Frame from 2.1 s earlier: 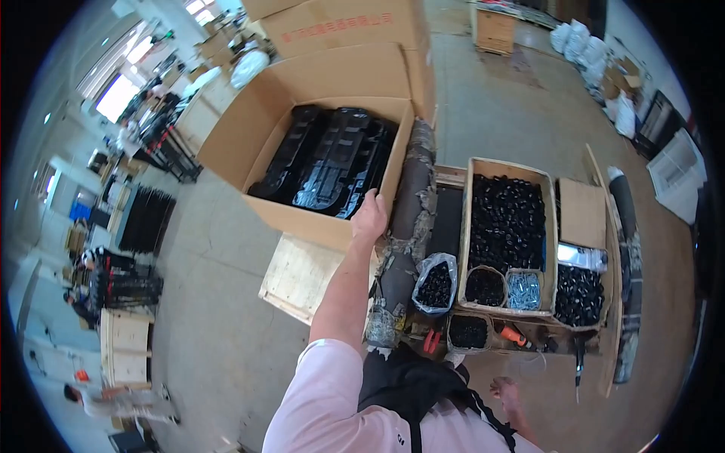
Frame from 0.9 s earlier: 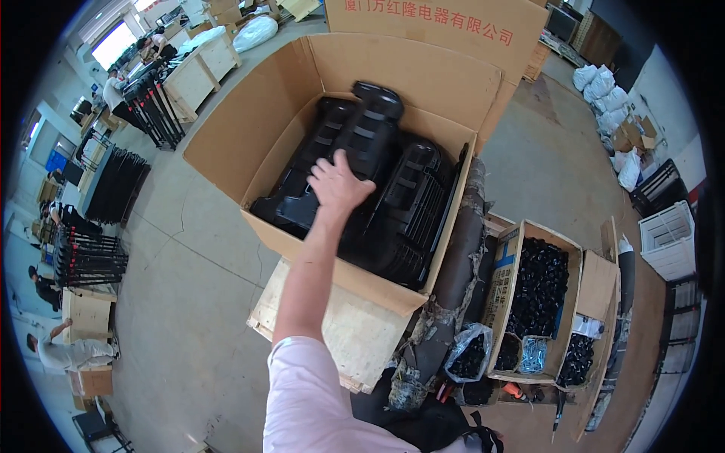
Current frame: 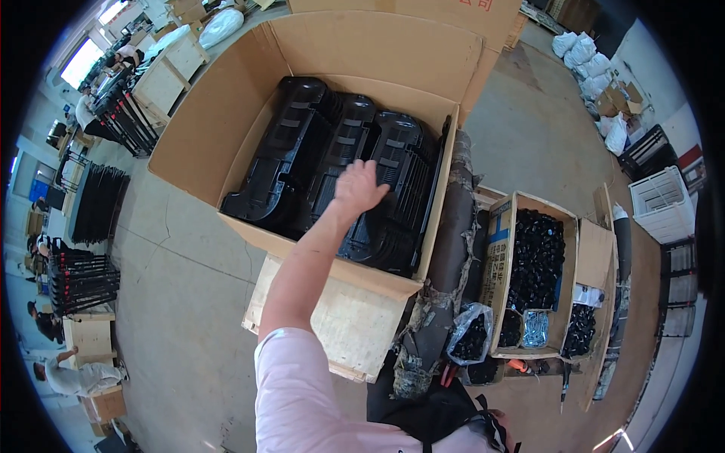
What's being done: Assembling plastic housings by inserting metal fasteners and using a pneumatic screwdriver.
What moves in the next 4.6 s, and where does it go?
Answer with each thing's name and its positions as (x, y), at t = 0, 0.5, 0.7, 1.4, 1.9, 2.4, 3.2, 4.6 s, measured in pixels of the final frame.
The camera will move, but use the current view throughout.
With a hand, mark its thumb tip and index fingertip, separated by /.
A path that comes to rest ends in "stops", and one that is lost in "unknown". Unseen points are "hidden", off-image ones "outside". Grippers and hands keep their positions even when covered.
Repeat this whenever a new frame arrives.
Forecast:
black plastic housing: (386, 185) (386, 185) (389, 184) (422, 184) (560, 310) (569, 341) (544, 371) (574, 377)
black plastic housing: hidden hidden hidden hidden (411, 208) (411, 208) (388, 184) (387, 177)
left hand: (387, 187)/(373, 162) (421, 242)/(410, 247) (416, 260)/(409, 260) (350, 245)/(359, 237) (459, 361)/(468, 357) (479, 335)/(478, 330) (363, 200)/(359, 193) (393, 201)/(377, 193)
right hand: (489, 413)/(485, 412) (486, 414)/(483, 411) (482, 416)/(478, 413) (489, 399)/(487, 393) (581, 368)/(537, 311) (565, 370)/(542, 340) (522, 422)/(526, 383) (551, 426)/(558, 392)

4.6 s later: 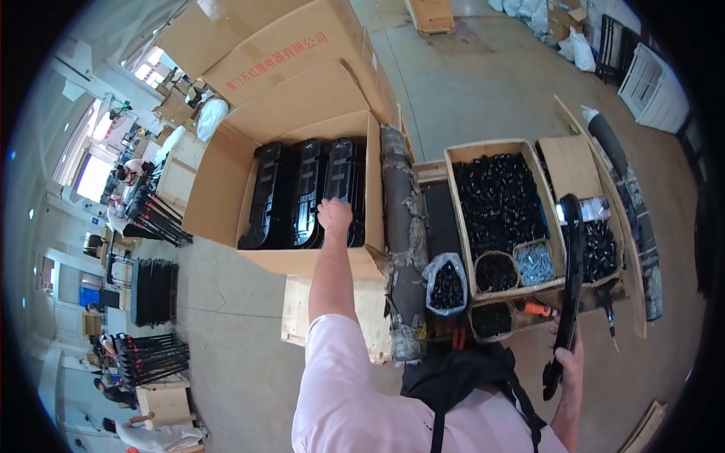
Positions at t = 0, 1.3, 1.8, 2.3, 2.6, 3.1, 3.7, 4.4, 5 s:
black plastic housing: (570, 289) (513, 224) (488, 168) stops
black plastic housing: (341, 190) (338, 260) (471, 304) (498, 231) (503, 214) (498, 207) stops
left hand: (348, 206)/(336, 205) (353, 275)/(341, 260) (484, 316)/(479, 305) (515, 239)/(512, 230) (529, 248)/(524, 248) (504, 300)/(505, 294) (519, 274)/(517, 271) (522, 275)/(517, 276) (516, 276)/(508, 279)
right hand: (560, 353)/(567, 315) (543, 258)/(534, 214) (512, 187)/(491, 158) (540, 243)/(515, 204) (542, 226)/(520, 200) (534, 248)/(530, 245) (528, 277)/(519, 259) (539, 257)/(538, 254) (530, 258)/(531, 256)

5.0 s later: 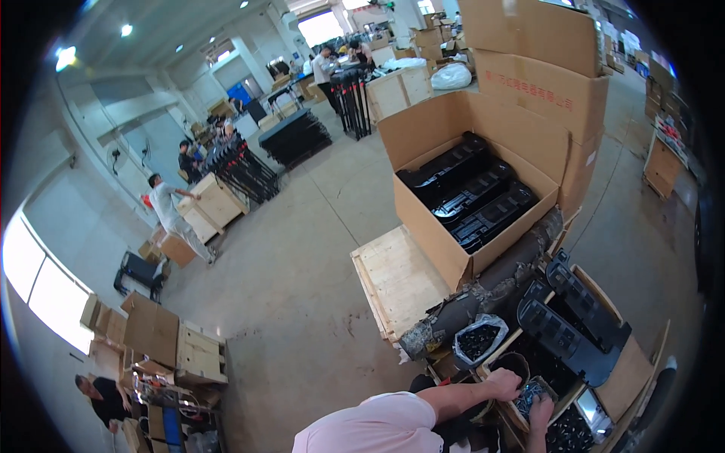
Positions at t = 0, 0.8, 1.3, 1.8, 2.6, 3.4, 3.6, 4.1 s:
handful of silver bolts: hidden hidden (544, 394) (538, 399) (530, 401) (536, 401) stops
handful of small black plastic parts: hidden hidden hidden hidden hidden (538, 357) (531, 357) (527, 367)
left hand: (517, 393)/(511, 388) (516, 392)/(510, 386) (514, 387)/(510, 382) (508, 384)/(506, 375) (531, 361)/(539, 345) (538, 345)/(541, 351) (534, 346)/(540, 354) (533, 359)/(536, 365)
right hand: (536, 397)/(538, 397) (540, 390)/(534, 394) (560, 386)/(546, 378) (545, 393)/(543, 389) (533, 396)/(532, 391) (541, 391)/(537, 386) (542, 392)/(538, 385) (544, 391)/(537, 392)

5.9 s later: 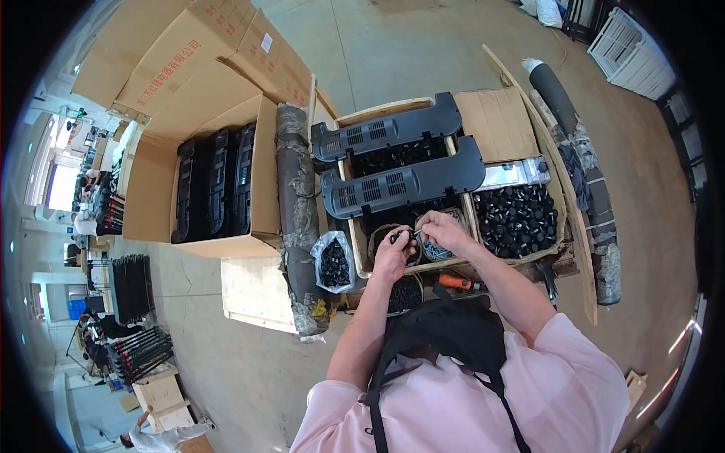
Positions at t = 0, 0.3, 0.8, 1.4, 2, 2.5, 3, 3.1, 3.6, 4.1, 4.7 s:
handful of silver bolts: (420, 231) (417, 232) (387, 226) (378, 211) (378, 209) (394, 217) (411, 225) (412, 226) (441, 218) hidden hidden
handful of small black plastic parts: (399, 237) (395, 237) (370, 233) (368, 224) (369, 223) (371, 228) (395, 235) (399, 234) (430, 222) (445, 196) (439, 194)
left hand: (404, 232)/(408, 228) (404, 233)/(404, 229) (378, 227)/(377, 223) (375, 215)/(379, 214) (374, 211)/(379, 212) (377, 218)/(382, 218) (406, 233)/(404, 228) (410, 233)/(408, 226) (438, 228)/(436, 215) (449, 200)/(450, 186) (442, 200)/(439, 186)
right hand: (426, 229)/(420, 229) (420, 232)/(417, 229) (390, 228)/(393, 225) (381, 208)/(383, 205) (381, 209)/(384, 206) (395, 210)/(393, 206) (415, 220)/(412, 223) (420, 223)/(413, 224) (445, 222)/(445, 220) (457, 192)/(458, 189) (455, 191)/(456, 187)

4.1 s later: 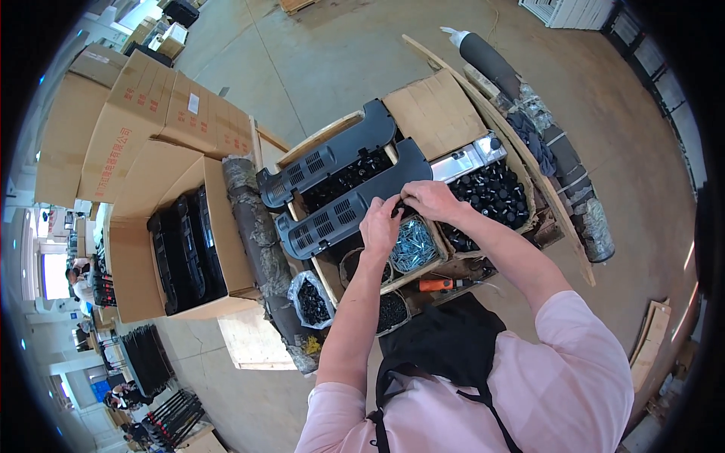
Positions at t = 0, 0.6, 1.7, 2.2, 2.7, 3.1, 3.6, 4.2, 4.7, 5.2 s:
handful of silver bolts: hidden hidden hidden (370, 220) (335, 205) hidden hidden hidden (344, 194) (362, 193)
handful of small black plastic parts: (397, 208) (390, 209) (388, 228) (373, 230) (325, 213) (295, 195) (296, 194) (319, 203) (342, 212) (361, 199)
left hand: (402, 211)/(399, 197) (395, 214)/(388, 201) (396, 232)/(394, 222) (381, 232)/(377, 224) (332, 216)/(325, 205) (301, 200)/(294, 189) (297, 202)/(288, 188) (288, 212)/(300, 216) (328, 206)/(342, 204) (360, 197)/(368, 193)
right hand: (408, 201)/(408, 197) (406, 200)/(407, 195) (384, 211)/(380, 207) (373, 217)/(369, 212) (337, 207)/(339, 203) (306, 190)/(308, 187) (310, 186)/(310, 183) (313, 177)/(311, 172) (344, 181)/(336, 174) (364, 183)/(354, 178)

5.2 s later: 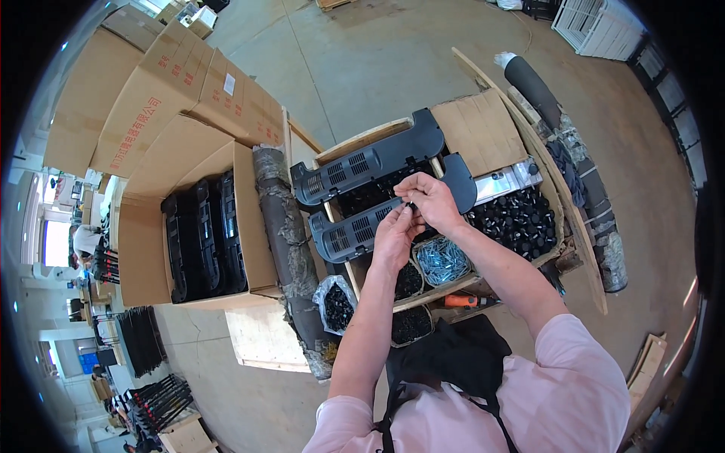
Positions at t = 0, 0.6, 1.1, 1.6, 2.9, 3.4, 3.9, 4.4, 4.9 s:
orange and black power screwdriver: (461, 300) (461, 300) (461, 300) (461, 300) (465, 300) (488, 300) (496, 305) (466, 246) (487, 238)
handful of small black plastic parts: (406, 208) (410, 172) (408, 166) hidden hidden hidden hidden hidden hidden
left hand: (406, 206)/(413, 203) (416, 178)/(411, 165) (413, 172)/(407, 157) (404, 225)/(400, 223) (402, 270)/(402, 268) (407, 269)/(408, 271) (397, 258)/(405, 262) (379, 261)/(387, 257) (382, 259)/(391, 256)
right hand: (411, 192)/(402, 186) (424, 169)/(423, 166) (421, 162)/(421, 159) (436, 204)/(438, 200) (451, 296)/(447, 300) (485, 292)/(478, 290) (479, 315)/(480, 284) (451, 264)/(447, 233) (474, 251)/(474, 221)

